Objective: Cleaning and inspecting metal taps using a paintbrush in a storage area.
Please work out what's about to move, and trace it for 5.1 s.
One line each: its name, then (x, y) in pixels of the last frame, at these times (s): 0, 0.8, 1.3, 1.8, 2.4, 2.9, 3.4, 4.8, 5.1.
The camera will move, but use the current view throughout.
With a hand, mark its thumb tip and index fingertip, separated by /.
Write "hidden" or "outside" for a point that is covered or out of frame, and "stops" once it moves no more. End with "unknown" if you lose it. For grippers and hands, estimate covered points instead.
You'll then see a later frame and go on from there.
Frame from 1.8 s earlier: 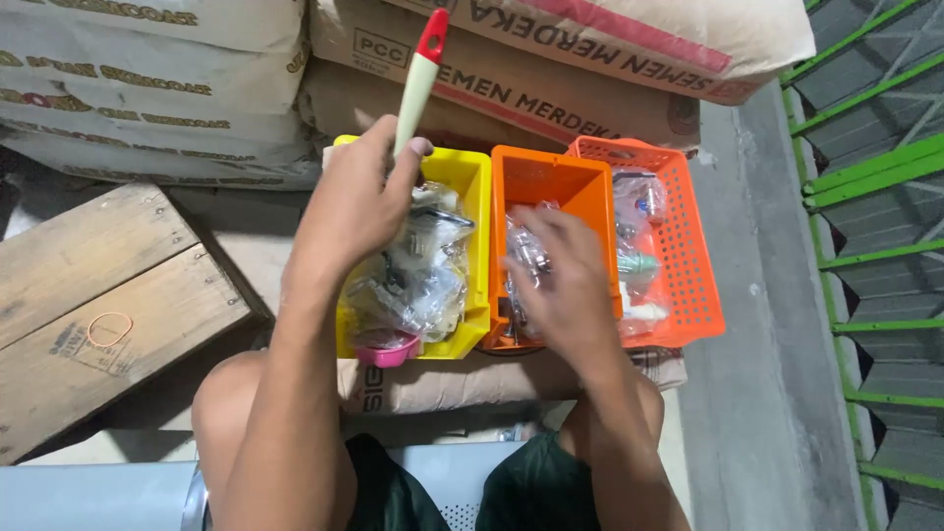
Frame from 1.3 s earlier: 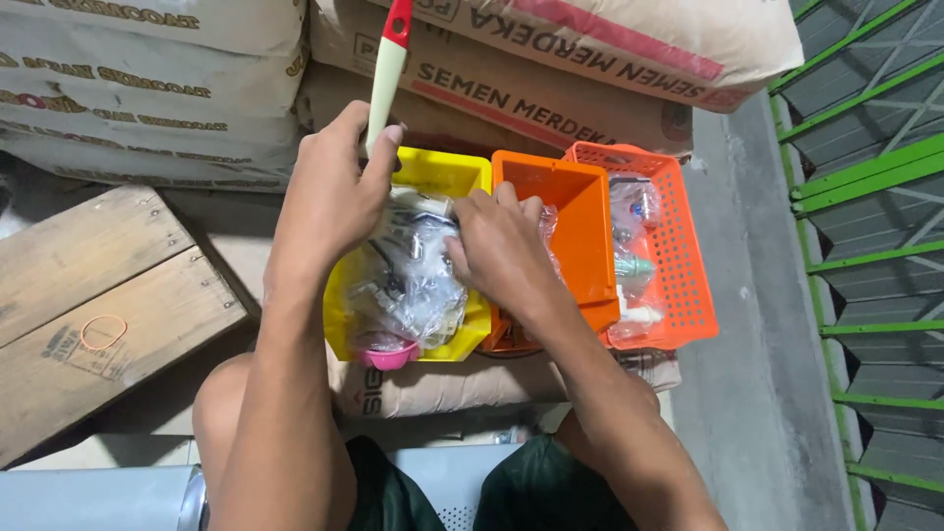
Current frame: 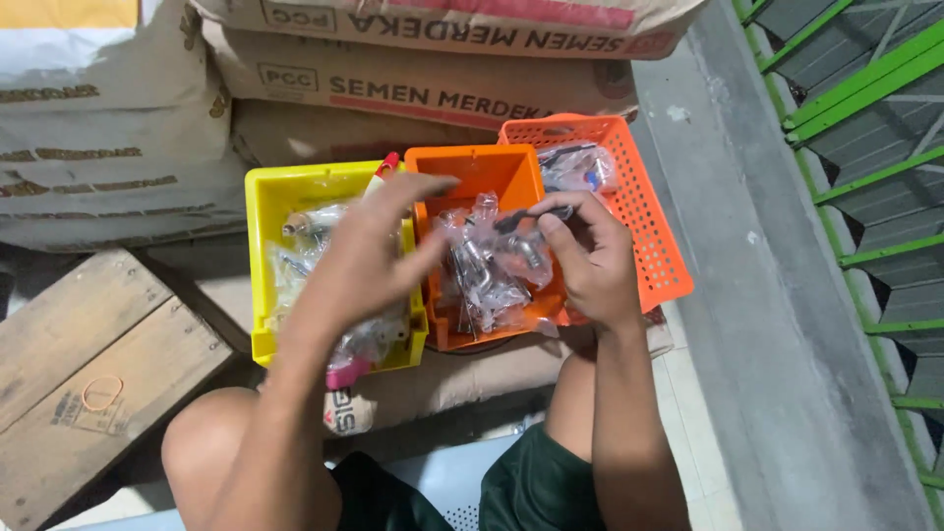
metal tap with black lever: (527, 239) (515, 199) (474, 176) (483, 215) (468, 232) (473, 232) (479, 236) (474, 247) (485, 260)
clear plastic bag: (522, 248) (518, 191) (473, 165) (483, 218) (471, 232) (492, 222) (482, 232) (477, 242) (488, 255)
left hand: (444, 235)/(455, 186) (506, 220)/(517, 212) (458, 181)/(467, 187) (492, 249)/(496, 212) (477, 250)/(480, 219) (478, 233)/(491, 215) (477, 206)/(482, 178) (472, 194)/(473, 187) (476, 219)/(484, 220)
right hand: (549, 210)/(535, 203) (532, 194)/(529, 179) (510, 210)/(514, 168) (516, 209)/(502, 171) (516, 216)/(513, 210) (578, 188)/(570, 185) (517, 200)/(504, 206) (489, 220)/(484, 225) (544, 199)/(528, 225)

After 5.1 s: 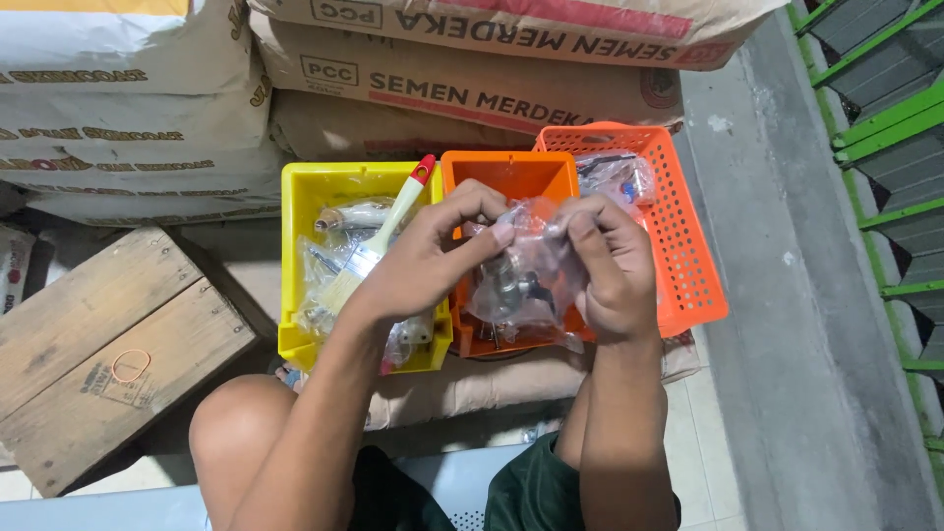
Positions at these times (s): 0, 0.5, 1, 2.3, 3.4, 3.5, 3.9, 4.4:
metal tap with black lever: (518, 276) (511, 260) (506, 253) (551, 242) (714, 191) (732, 191) (764, 203) (567, 190)
clear plastic bag: (521, 270) (520, 253) (521, 246) (548, 247) (533, 196) (535, 233) (544, 290) (522, 304)
left hand: (510, 230)/(517, 230) (516, 229)/(515, 207) (496, 203)/(522, 184) (512, 216)/(519, 205) (492, 215)/(497, 196) (494, 252)/(495, 227) (505, 290)/(517, 207) (529, 248)/(540, 187)
right hand: (583, 212)/(563, 239) (572, 220)/(557, 265) (605, 219)/(559, 260) (553, 242)/(553, 204) (803, 208)/(776, 190) (822, 208)/(783, 188) (853, 223)/(806, 192) (646, 200)/(641, 186)

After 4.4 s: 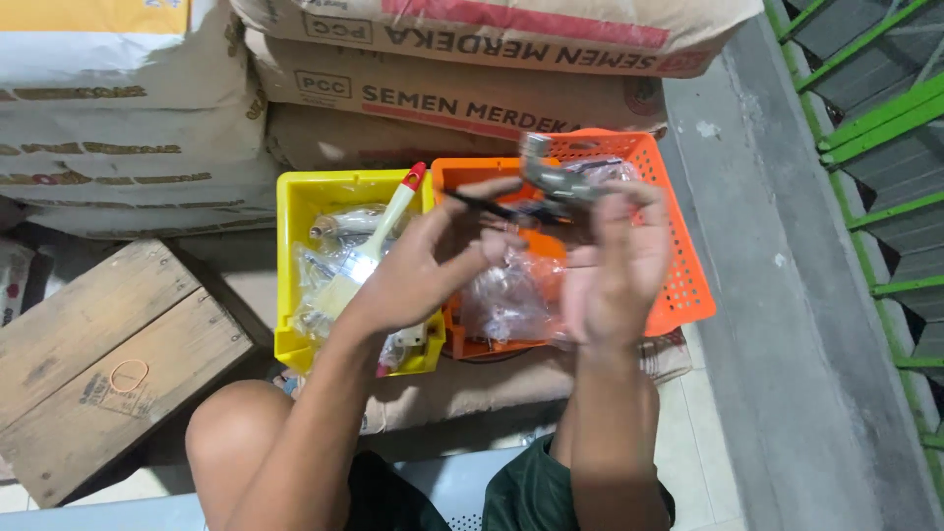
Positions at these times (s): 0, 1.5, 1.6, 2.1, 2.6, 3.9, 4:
cream paintbrush with red tip: (372, 248) (470, 240) (526, 228) (689, 238) (626, 247) (595, 238) (606, 257)
metal tap with black lever: (549, 192) (339, 139) (346, 142) (485, 213) (501, 224) (473, 225) (473, 221)
left hand: (512, 246)/(524, 189) (323, 147)/(339, 98) (327, 152)/(343, 106) (488, 218)/(488, 186) (506, 233)/(526, 232) (460, 185)/(499, 195) (468, 190)/(491, 210)
right hand: (623, 199)/(619, 187) (476, 261)/(460, 209) (519, 245)/(537, 180) (662, 230)/(655, 215) (617, 241)/(592, 212) (579, 237)/(573, 201) (580, 238)/(564, 221)

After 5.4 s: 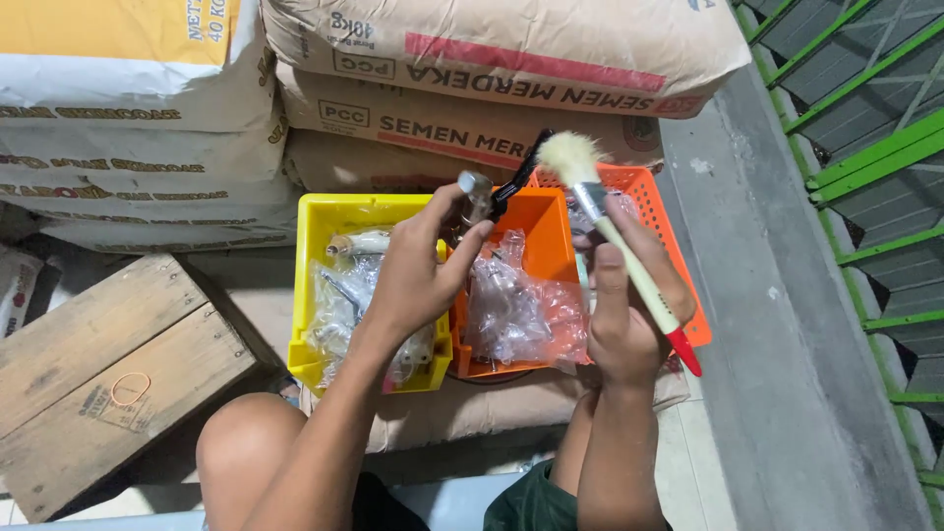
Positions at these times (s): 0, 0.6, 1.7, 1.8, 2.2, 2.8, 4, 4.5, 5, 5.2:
cream paintbrush with red tip: (612, 239) (596, 252) (592, 249) (579, 261) (608, 257) (595, 294) (605, 235) (573, 246) (588, 287) (579, 265)
metal tap with black lever: (476, 204) (465, 224) (484, 247) (473, 244) (472, 237) (475, 234) (466, 231) (461, 239) (477, 231) (468, 242)
left hand: (486, 230)/(487, 192) (444, 213)/(494, 215) (472, 216)/(496, 230) (458, 209)/(484, 230) (470, 214)/(481, 213) (466, 215)/(480, 216) (461, 214)/(479, 236) (439, 210)/(511, 228) (457, 194)/(517, 217) (448, 195)/(505, 210)
right hand: (607, 244)/(613, 199) (583, 262)/(577, 220) (584, 249)/(589, 199) (562, 266)/(559, 225) (610, 262)/(593, 232) (593, 273)/(567, 264) (622, 252)/(600, 203) (566, 260)/(560, 219) (599, 282)/(549, 274) (585, 271)/(551, 240)

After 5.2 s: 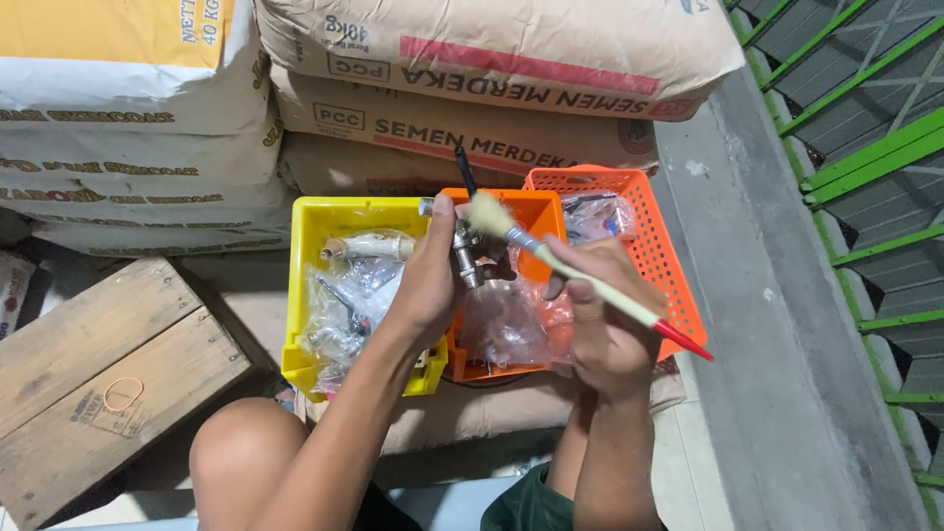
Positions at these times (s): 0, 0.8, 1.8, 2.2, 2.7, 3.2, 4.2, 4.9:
cream paintbrush with red tip: (572, 268) (577, 305) (602, 275) (600, 263) (632, 243) (624, 241) (616, 241) (562, 266)
metal tap with black lever: (463, 245) (463, 241) (472, 256) (472, 253) (485, 224) (478, 226) (455, 216) (460, 243)
left hand: (442, 198)/(500, 213) (438, 193)/(500, 221) (459, 203)/(486, 241) (457, 201)/(484, 252) (481, 220)/(497, 211) (485, 243)/(486, 211) (497, 234)/(455, 198) (461, 218)/(488, 214)
right hand: (579, 275)/(545, 244) (577, 289)/(544, 286) (598, 262)/(572, 255) (603, 265)/(578, 248) (637, 253)/(625, 226) (626, 241)/(616, 214) (638, 262)/(629, 216) (560, 278)/(551, 241)

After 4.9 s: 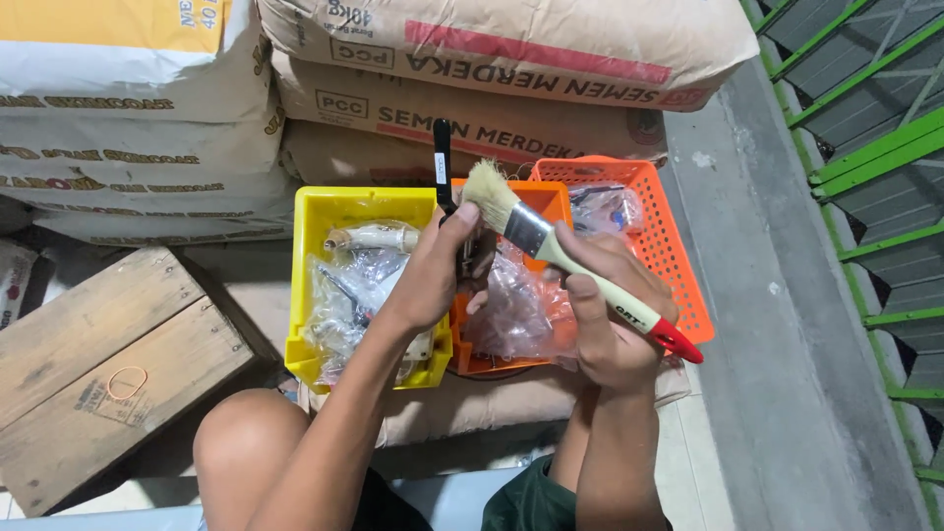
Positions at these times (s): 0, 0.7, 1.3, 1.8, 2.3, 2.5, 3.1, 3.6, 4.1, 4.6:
cream paintbrush with red tip: (571, 261) (605, 284) (593, 262) (629, 243) (617, 274) (618, 260) (611, 263) (648, 231) (607, 264) (581, 257)
metal tap with black lever: (465, 236) (487, 223) (469, 247) (475, 257) (467, 257) (465, 255) (472, 261) (493, 251) (471, 250) (474, 234)
left hand: (466, 211)/(493, 207) (474, 189)/(506, 223) (468, 203)/(494, 216) (477, 198)/(494, 254) (477, 204)/(496, 233) (481, 206)/(496, 206) (485, 216)/(509, 224) (492, 263)/(508, 216) (478, 224)/(500, 218) (465, 206)/(490, 206)
right hand: (569, 274)/(560, 235) (566, 276)/(547, 235) (551, 266)/(540, 223) (595, 233)/(586, 201) (579, 267)/(561, 242) (588, 257)/(574, 233) (587, 256)/(564, 234) (622, 220)/(615, 187) (581, 256)/(561, 236) (556, 255)/(545, 221)

